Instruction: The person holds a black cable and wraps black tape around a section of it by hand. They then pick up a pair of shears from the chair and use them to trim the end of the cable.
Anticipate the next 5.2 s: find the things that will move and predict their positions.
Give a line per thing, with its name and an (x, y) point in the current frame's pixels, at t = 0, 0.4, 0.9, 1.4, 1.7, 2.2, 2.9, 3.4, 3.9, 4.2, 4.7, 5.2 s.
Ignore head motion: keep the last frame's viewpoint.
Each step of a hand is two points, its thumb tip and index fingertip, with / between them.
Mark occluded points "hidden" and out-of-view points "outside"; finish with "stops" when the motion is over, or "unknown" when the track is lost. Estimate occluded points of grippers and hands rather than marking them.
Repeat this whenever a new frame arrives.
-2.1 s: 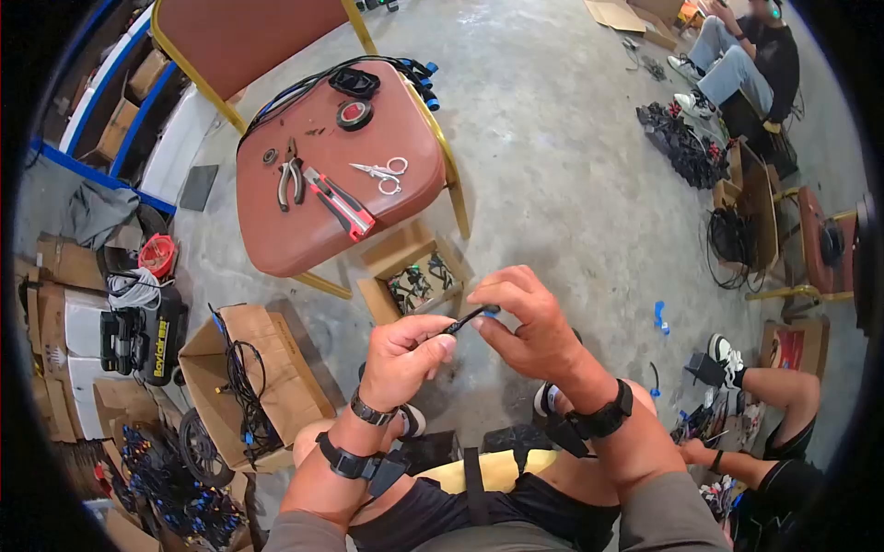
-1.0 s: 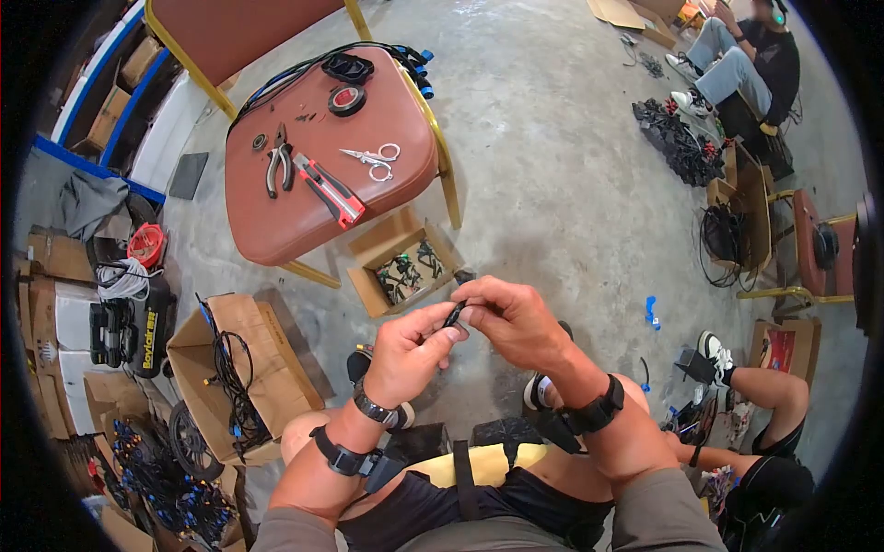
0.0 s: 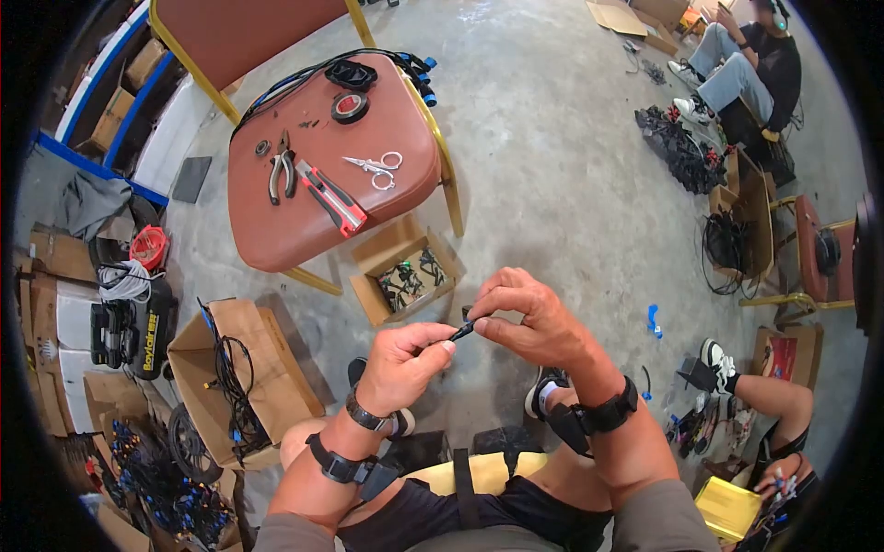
short black cable with connectors: (463, 330) (459, 345) (475, 363) (471, 371) (450, 354) (459, 328) (464, 306) (449, 307) (456, 311) stops
left hand: (448, 345)/(456, 334) (450, 357)/(455, 345) (454, 369)/(462, 358) (451, 372)/(453, 363) (440, 358)/(440, 345) (441, 347)/(418, 316) (455, 325)/(454, 317) (432, 315)/(440, 315) (441, 319)/(453, 325) (444, 318)/(456, 328) (450, 321)/(461, 328) (450, 325)/(454, 322)
right hand: (482, 323)/(480, 311) (479, 342)/(474, 336) (476, 352)/(476, 357) (463, 358)/(464, 368) (466, 358)/(455, 364) (471, 352)/(457, 352) (474, 312)/(460, 319) (471, 307)/(454, 302) (467, 310)/(462, 307) (469, 312)/(466, 312) stops

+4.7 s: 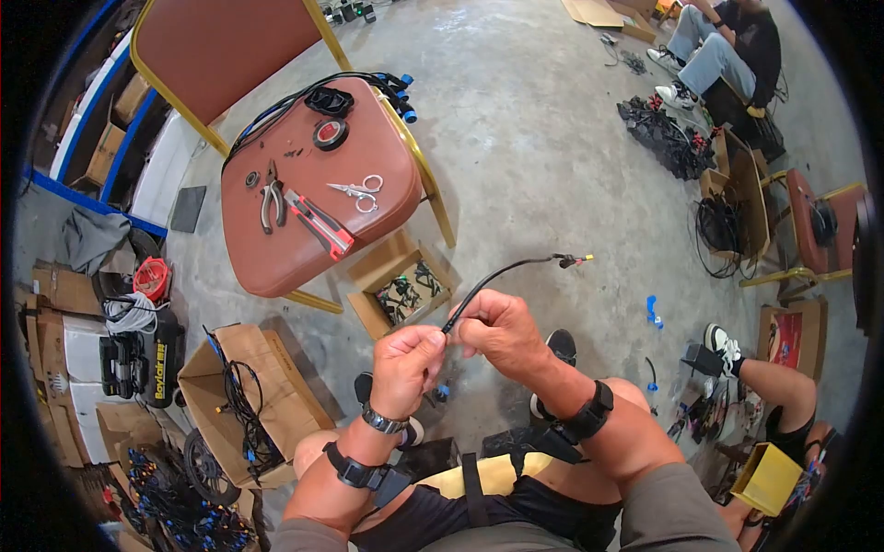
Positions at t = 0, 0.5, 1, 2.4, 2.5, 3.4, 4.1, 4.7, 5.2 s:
short black cable with connectors: (449, 324) (445, 324) (452, 331) (437, 331) (437, 329) (437, 330) (444, 345) stops
left hand: (437, 333)/(448, 339) (437, 336)/(442, 333) (453, 346)/(452, 343) (431, 346)/(429, 331) (429, 342)/(428, 330) (425, 339)/(430, 344) (441, 351)/(442, 352) stops
right hand: (460, 323)/(455, 325) (455, 324)/(455, 329) (466, 328)/(465, 335) (453, 335)/(451, 322) (452, 333)/(450, 319) (456, 332)/(462, 327) (461, 346)/(462, 341) stops

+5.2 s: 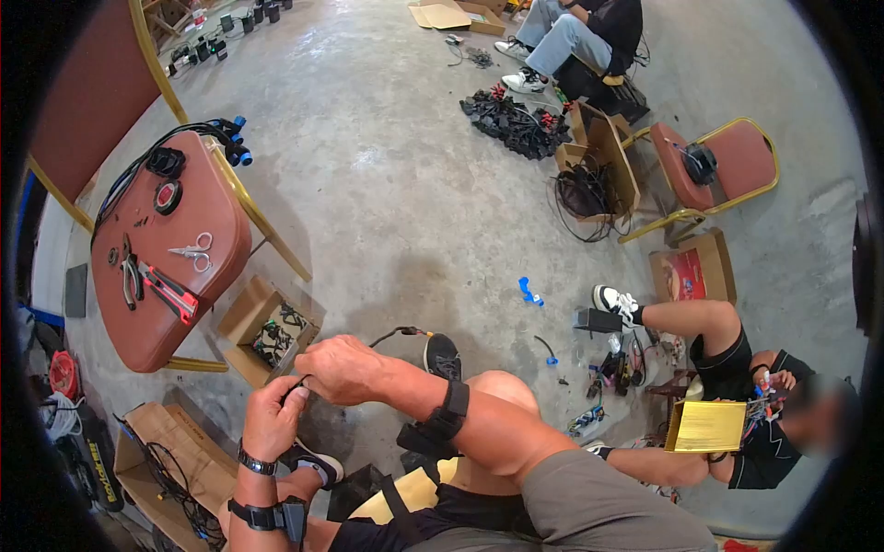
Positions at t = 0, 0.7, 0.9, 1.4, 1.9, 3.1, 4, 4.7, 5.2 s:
left hand: (301, 392)/(304, 385) (307, 398)/(303, 385) (302, 394)/(299, 381) (289, 389)/(288, 380) (288, 390)/(287, 380) (283, 395)/(284, 395) (284, 392)/(284, 391) (286, 391)/(283, 388) (291, 388)/(292, 386)
right hand: (314, 380)/(318, 374) (310, 379)/(317, 373) (310, 377)/(316, 371) (306, 368)/(308, 361) (309, 367)/(307, 358) (298, 388)/(301, 380) (296, 389)/(299, 378) (297, 381)/(298, 371) (298, 379)/(300, 370)

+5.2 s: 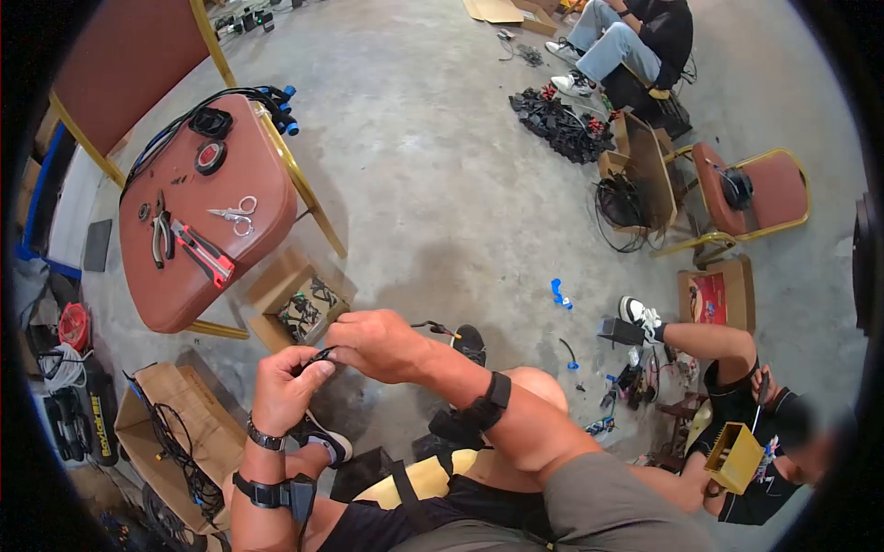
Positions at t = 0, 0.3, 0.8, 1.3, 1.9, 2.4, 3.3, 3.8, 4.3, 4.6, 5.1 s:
left hand: (326, 364)/(326, 362) (327, 362)/(330, 364) (323, 367)/(325, 352) (322, 371)/(325, 355) (324, 368)/(322, 367) (329, 374)/(316, 374) (325, 371)/(321, 368) (327, 373)/(322, 370) (335, 377)/(327, 368) stops
right hand: (335, 356)/(338, 346) (334, 358)/(339, 350) (334, 357)/(339, 346) (335, 358)/(338, 347) (336, 359)/(339, 348) (344, 357)/(340, 346) (334, 363)/(335, 353) (333, 366)/(336, 360) (335, 365)/(341, 362) stops

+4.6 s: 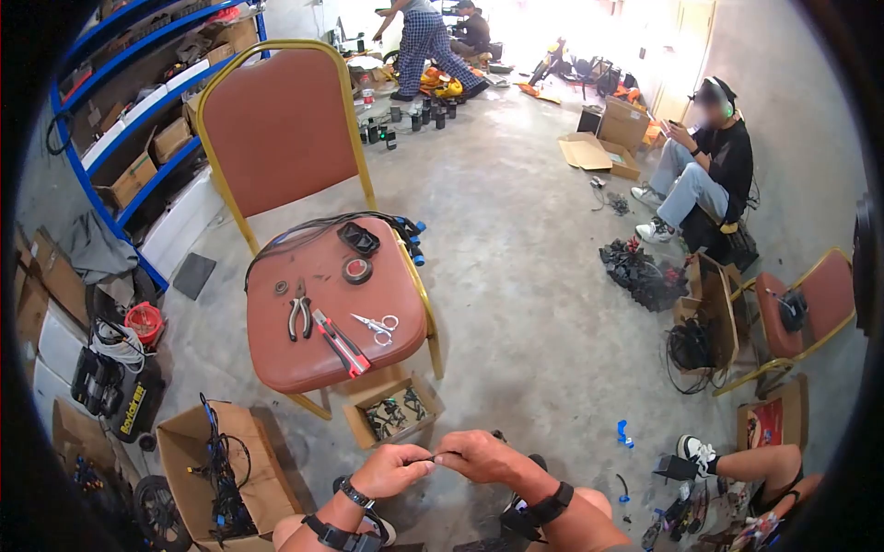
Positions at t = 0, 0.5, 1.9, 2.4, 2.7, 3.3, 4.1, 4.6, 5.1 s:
short black cable with connectors: (430, 460) (433, 459) (435, 460) (431, 463) (428, 459) (430, 447) (444, 464) (467, 469) (466, 474)
left hand: (432, 467)/(432, 465) (435, 466)/(432, 462) (436, 465)/(436, 455) (437, 466)/(429, 464) (436, 463)/(430, 462) (426, 454)/(429, 445) (444, 473)/(434, 469) (451, 473)/(444, 470) (453, 480)/(445, 477)
right hand: (439, 458)/(441, 457) (442, 458)/(443, 458) (449, 463)/(444, 452) (441, 462)/(443, 458) (441, 459)/(443, 454) (442, 447)/(436, 442) (513, 461)/(515, 461) unknown

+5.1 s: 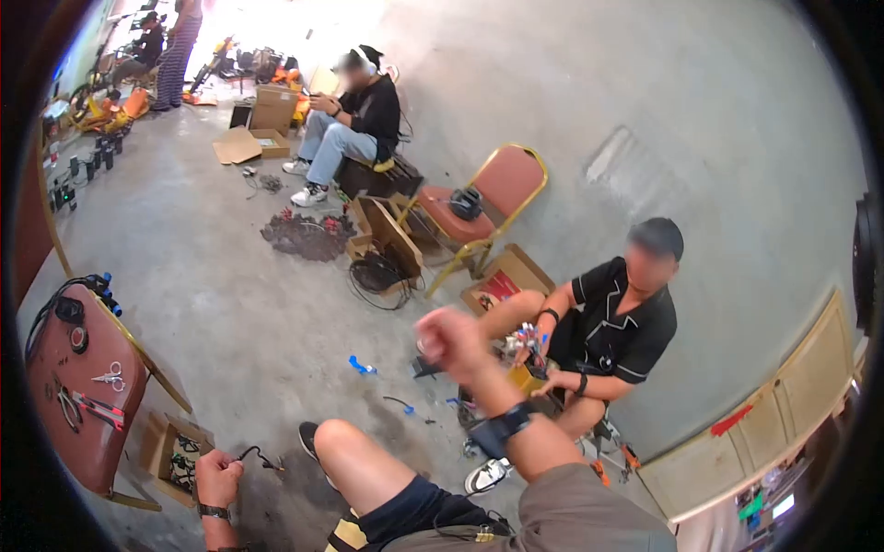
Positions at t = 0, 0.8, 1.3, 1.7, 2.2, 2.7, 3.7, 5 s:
right hand: (438, 310)/(421, 328) (312, 437)/(315, 440) (307, 423)/(310, 429) (307, 424)/(309, 428) (306, 428)/(308, 430) (305, 420)/(313, 430) (304, 423)/(312, 431) (366, 375)/(360, 284)

